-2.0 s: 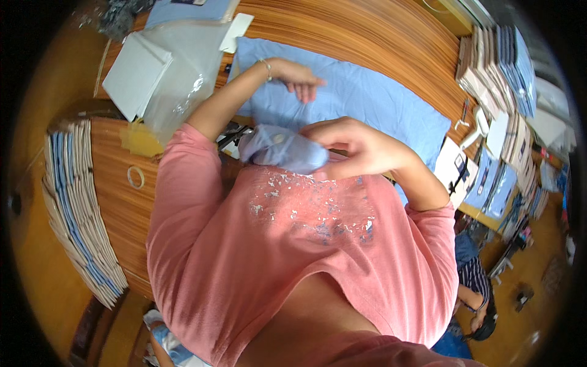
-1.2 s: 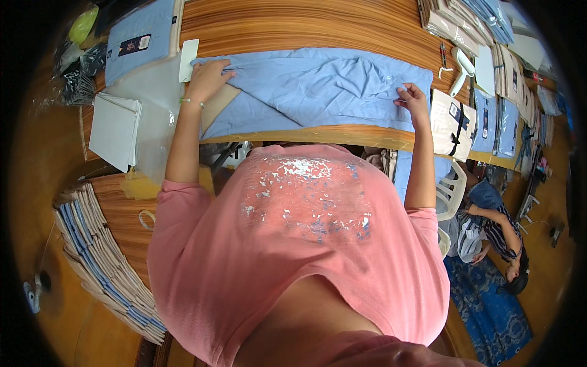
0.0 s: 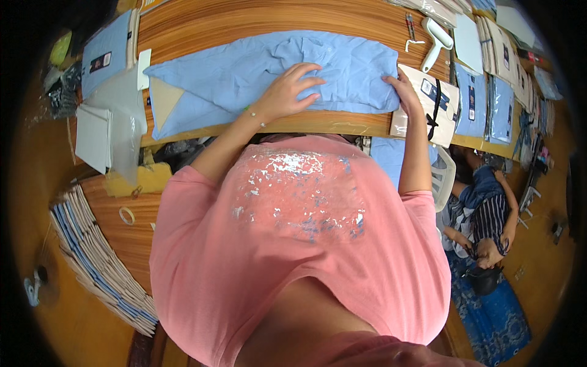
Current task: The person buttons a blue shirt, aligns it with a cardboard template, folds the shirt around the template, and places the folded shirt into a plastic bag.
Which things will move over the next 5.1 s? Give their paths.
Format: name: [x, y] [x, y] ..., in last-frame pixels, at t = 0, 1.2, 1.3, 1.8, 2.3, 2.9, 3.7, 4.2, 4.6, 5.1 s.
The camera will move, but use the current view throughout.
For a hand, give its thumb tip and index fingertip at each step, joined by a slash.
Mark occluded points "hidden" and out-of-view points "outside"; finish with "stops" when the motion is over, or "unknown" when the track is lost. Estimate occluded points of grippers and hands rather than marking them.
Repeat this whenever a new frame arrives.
light blue shirt: [275, 75] [242, 81] [238, 82] [247, 78] [246, 75] [249, 73] [247, 73] [246, 69] stops
left hand: [320, 96]/[325, 74] [328, 101]/[322, 74] [322, 101]/[318, 79] [189, 84]/[191, 83] [201, 78]/[194, 78] [192, 77]/[188, 69] [186, 72]/[187, 69] [207, 85]/[201, 82] [218, 88]/[219, 94] [206, 83]/[197, 84]
right hand: [382, 76]/[384, 68] [341, 46]/[319, 46] [340, 51]/[323, 51] [246, 35]/[245, 23] [242, 29]/[243, 25] [252, 24]/[256, 21] [245, 17]/[246, 21] [256, 32]/[251, 17] [265, 37]/[259, 20] [262, 28]/[269, 20]

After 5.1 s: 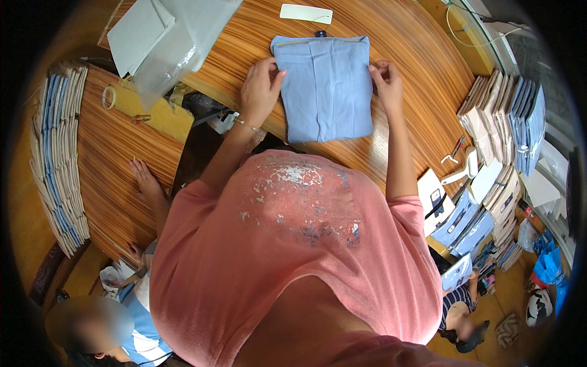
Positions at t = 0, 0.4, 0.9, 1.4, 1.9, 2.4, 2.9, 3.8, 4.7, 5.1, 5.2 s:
light blue shirt: [326, 88] [324, 88] [323, 88] [323, 89] [321, 89] [326, 85] [394, 74] [343, 116] [345, 124] stops
navy and white hang tag: [305, 13] [305, 13] [305, 13] [305, 13] [305, 13] [305, 13] [305, 13] [305, 13] [305, 13] [353, 106] [349, 105]
left hand: [291, 77]/[281, 69] [324, 83]/[326, 64] [327, 65]/[329, 56] [333, 62]/[329, 61] [318, 47]/[317, 53] [289, 49]/[278, 45] [317, 47]/[328, 36] [288, 129]/[288, 128] [306, 134]/[290, 124] [349, 122]/[348, 104] [346, 115]/[346, 99]
right hand: [366, 69]/[374, 65] [348, 62]/[353, 50] [338, 66]/[339, 49] [339, 65]/[339, 49] [337, 65]/[338, 48] [359, 47]/[367, 47] [444, 114]/[449, 103] [351, 168]/[352, 164] [371, 164]/[374, 159] [366, 140]/[367, 133] [362, 135]/[365, 127]

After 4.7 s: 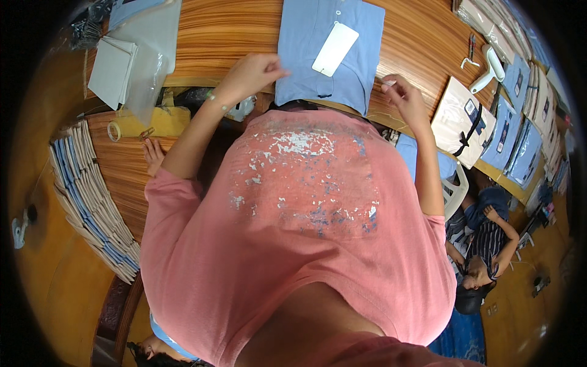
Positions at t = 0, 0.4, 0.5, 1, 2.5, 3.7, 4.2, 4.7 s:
light blue shirt: [327, 53] [327, 53] [327, 53] [325, 48] [330, 27] stops
clear plastic bag: hidden hidden hidden hidden [154, 65] [148, 62] [140, 69] [133, 64]
navy and white hang tag: [335, 49] [338, 38] [334, 38] [352, 40] [346, 36] stops
left hand: [293, 77]/[275, 76] [336, 51]/[326, 34] [328, 45]/[321, 30] [272, 37]/[261, 25] [147, 69]/[147, 71] [152, 66]/[154, 60] [130, 72]/[130, 72] [98, 73]/[100, 72]
right hand: [382, 87]/[384, 82] [362, 62]/[361, 55] [355, 58]/[355, 49] [355, 49]/[365, 32] [167, 70]/[157, 53] [163, 67]/[167, 59] [166, 66]/[169, 59] [168, 62]/[166, 53]

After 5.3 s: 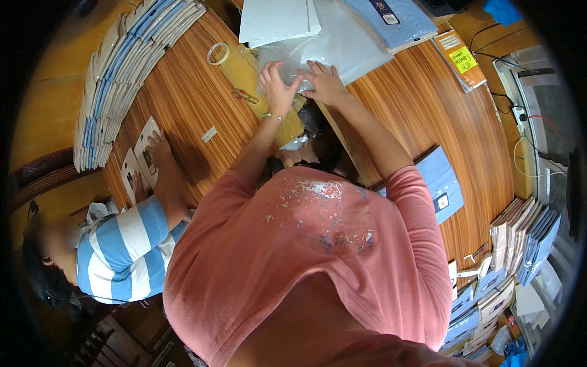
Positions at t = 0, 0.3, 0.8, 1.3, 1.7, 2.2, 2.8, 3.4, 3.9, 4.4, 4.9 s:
clear plastic bag: [310, 55] [298, 36] [313, 66] [424, 85] [472, 133] [484, 154] [485, 159] [506, 173] [507, 180] [496, 166] [488, 166]
left hand: [296, 77]/[283, 63] [251, 15]/[253, 14] [345, 39]/[354, 42] [439, 70]/[447, 76] [492, 131]/[493, 137] [454, 164]/[456, 155] [482, 157]/[481, 148] [508, 121]/[509, 122] [508, 123]/[507, 122] [504, 121]/[503, 114] [462, 138]/[461, 136]
right hand: [305, 94]/[300, 72] [306, 99]/[299, 75] [333, 65]/[312, 74] [447, 107]/[442, 102] [499, 163]/[493, 155] [479, 175]/[480, 171] [483, 177]/[487, 171] [523, 213]/[525, 207] [524, 224]/[526, 217] [517, 196]/[521, 194] [487, 209]/[485, 208]

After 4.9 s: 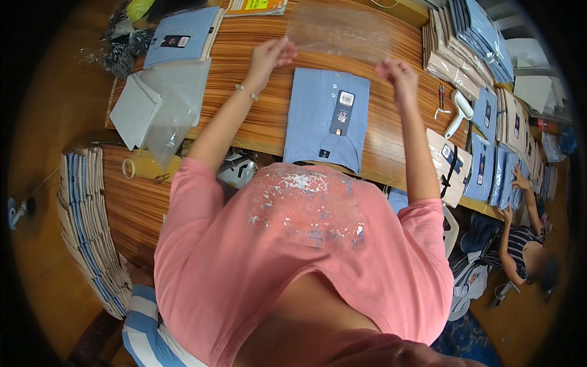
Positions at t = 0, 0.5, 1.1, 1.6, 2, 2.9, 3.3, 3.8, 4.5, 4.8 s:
clear plastic bag: [338, 33] [335, 39] [336, 38] [331, 36] [323, 38] [336, 49] [336, 50] [334, 41] [333, 50] [333, 69]
left hand: [290, 45]/[292, 44] [295, 69]/[295, 66] [295, 58]/[296, 59] [293, 65]/[292, 63] [295, 64]/[291, 61] [306, 75]/[305, 67] [304, 78]/[303, 72] [306, 66]/[300, 68] [301, 83]/[300, 76] [299, 111]/[300, 101]
right hand: [386, 60]/[385, 60] [372, 84]/[372, 80] [366, 74]/[364, 73] [360, 75]/[362, 76] [357, 74]/[357, 74] [371, 89]/[372, 91] [369, 93]/[370, 95] [366, 82]/[367, 83] [366, 91]/[367, 91] [362, 118]/[364, 118]

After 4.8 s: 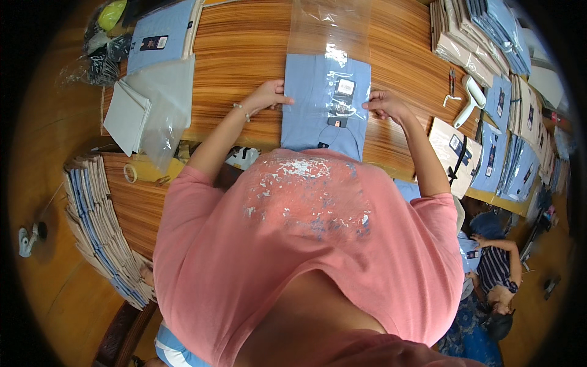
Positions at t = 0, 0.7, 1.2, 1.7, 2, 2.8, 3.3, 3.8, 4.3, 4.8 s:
light blue shirt: [326, 104] [326, 104] [327, 106] [327, 87] [324, 52] [338, 52] [350, 54] [350, 52] [345, 47] [347, 57]
clear plastic bag: [328, 53] [326, 94] [327, 106] [326, 92] [324, 63] [339, 57] [347, 66] [347, 66] [342, 59] [343, 69]
navy and white hang tag: [341, 103] [341, 103] [343, 102] [343, 76] [339, 41] hidden hidden hidden hidden hidden
left hand: [293, 102]/[294, 89] [288, 144]/[286, 139] [284, 138]/[281, 139] [290, 123]/[290, 113] [297, 110]/[303, 76] [328, 68]/[334, 68] [331, 104]/[336, 100] [328, 107]/[333, 93] [342, 112]/[340, 90] [330, 77]/[341, 68]
right hand: [363, 106]/[366, 105] [361, 147]/[364, 150] [358, 148]/[362, 152] [361, 128]/[361, 133] [357, 94]/[357, 90] [356, 98]/[355, 89] [346, 103]/[343, 86] [342, 88]/[327, 70] [343, 85]/[332, 66] [325, 112]/[321, 104]

